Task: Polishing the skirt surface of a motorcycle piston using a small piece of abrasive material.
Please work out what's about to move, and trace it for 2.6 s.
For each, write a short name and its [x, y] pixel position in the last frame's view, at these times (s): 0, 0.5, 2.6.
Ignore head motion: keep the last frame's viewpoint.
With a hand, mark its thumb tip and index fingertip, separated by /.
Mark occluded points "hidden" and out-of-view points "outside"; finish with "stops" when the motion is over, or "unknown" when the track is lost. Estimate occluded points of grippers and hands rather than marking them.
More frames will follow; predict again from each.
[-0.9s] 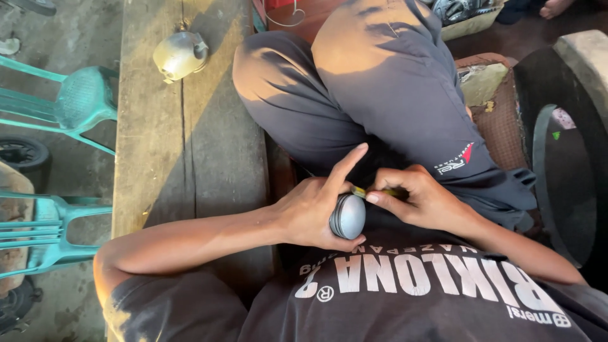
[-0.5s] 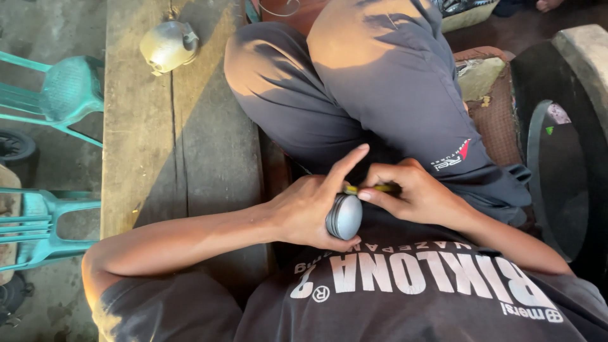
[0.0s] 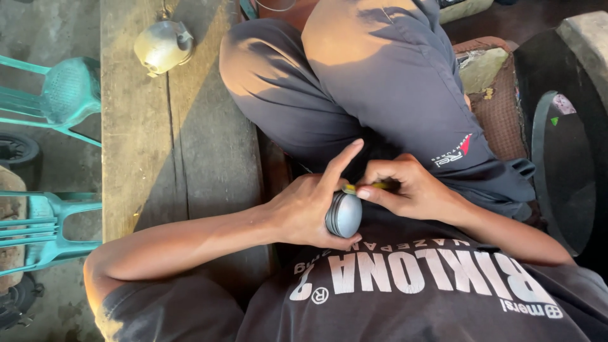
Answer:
silver motorcycle piston: [344, 215] [341, 215] [342, 189]
left hand: [351, 234]/[352, 141] [350, 237]/[348, 140] [352, 212]/[355, 162]

